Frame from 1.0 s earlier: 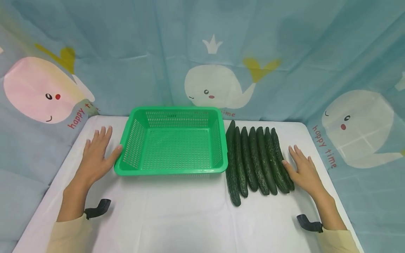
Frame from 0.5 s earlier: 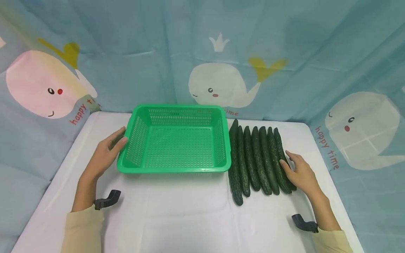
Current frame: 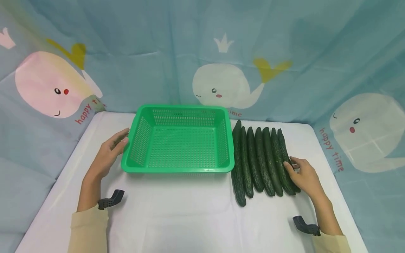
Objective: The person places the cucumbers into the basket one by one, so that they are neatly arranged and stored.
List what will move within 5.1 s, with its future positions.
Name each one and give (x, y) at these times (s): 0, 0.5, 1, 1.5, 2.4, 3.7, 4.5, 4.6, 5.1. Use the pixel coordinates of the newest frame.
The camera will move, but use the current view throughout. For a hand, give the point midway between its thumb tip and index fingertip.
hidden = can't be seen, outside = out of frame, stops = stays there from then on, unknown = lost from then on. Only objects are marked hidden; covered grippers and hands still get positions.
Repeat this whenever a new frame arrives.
dark green cucumber: (286, 159) (287, 160) (287, 160) (288, 161) (291, 167) (260, 151) (217, 142) (211, 141) (188, 144)
right hand: (286, 162) (287, 164) (288, 164) (289, 164) (291, 166) (260, 154) (220, 146) (216, 145) (193, 147)

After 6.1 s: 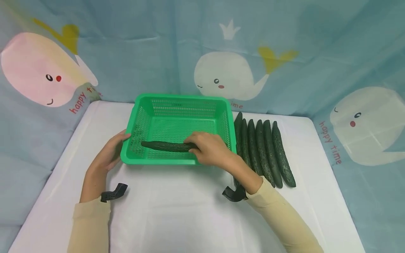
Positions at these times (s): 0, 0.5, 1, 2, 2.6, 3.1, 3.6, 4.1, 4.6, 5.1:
dark green cucumber: (177, 147) (183, 155) stops
right hand: (182, 148) (191, 144) (207, 144) (254, 142) (268, 142) (278, 144) (279, 150) (280, 155) stops

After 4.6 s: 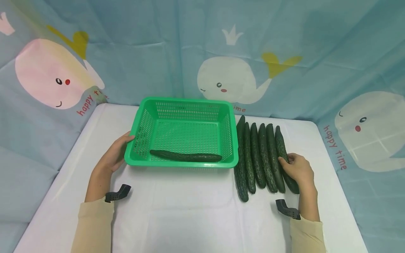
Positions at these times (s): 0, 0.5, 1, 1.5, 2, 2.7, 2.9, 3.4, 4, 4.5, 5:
dark green cucumber: (283, 159) (285, 160) (279, 150) (250, 138) (226, 130) (190, 129) (185, 132) (183, 137) (187, 144) stops
right hand: (283, 159) (284, 158) (277, 151) (250, 142) (228, 134) (194, 132) (188, 133) (183, 137) (194, 133) (209, 133) (232, 133)

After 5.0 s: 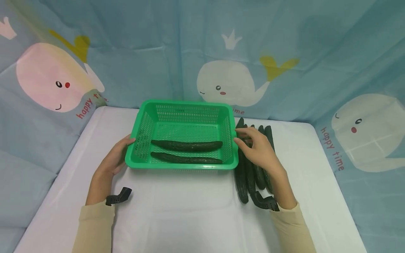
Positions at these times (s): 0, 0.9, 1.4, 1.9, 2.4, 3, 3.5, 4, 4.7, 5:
dark green cucumber: (272, 153) (272, 153) (274, 159) (274, 161) (277, 161) (278, 163) (280, 165) (274, 154) (247, 142) (230, 137)
right hand: (232, 135) (267, 146) (271, 152) (274, 158) (273, 158) (274, 160) (277, 159) (271, 152) (247, 144) (231, 141)

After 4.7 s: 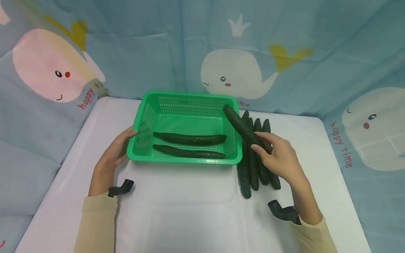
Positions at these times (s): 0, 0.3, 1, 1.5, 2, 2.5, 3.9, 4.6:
dark green cucumber: (252, 139) (234, 134) (194, 130) (183, 135) (188, 146) stops
right hand: (251, 141) (234, 137) (193, 131) (178, 133) (185, 129) (208, 129) (262, 136) (268, 140)

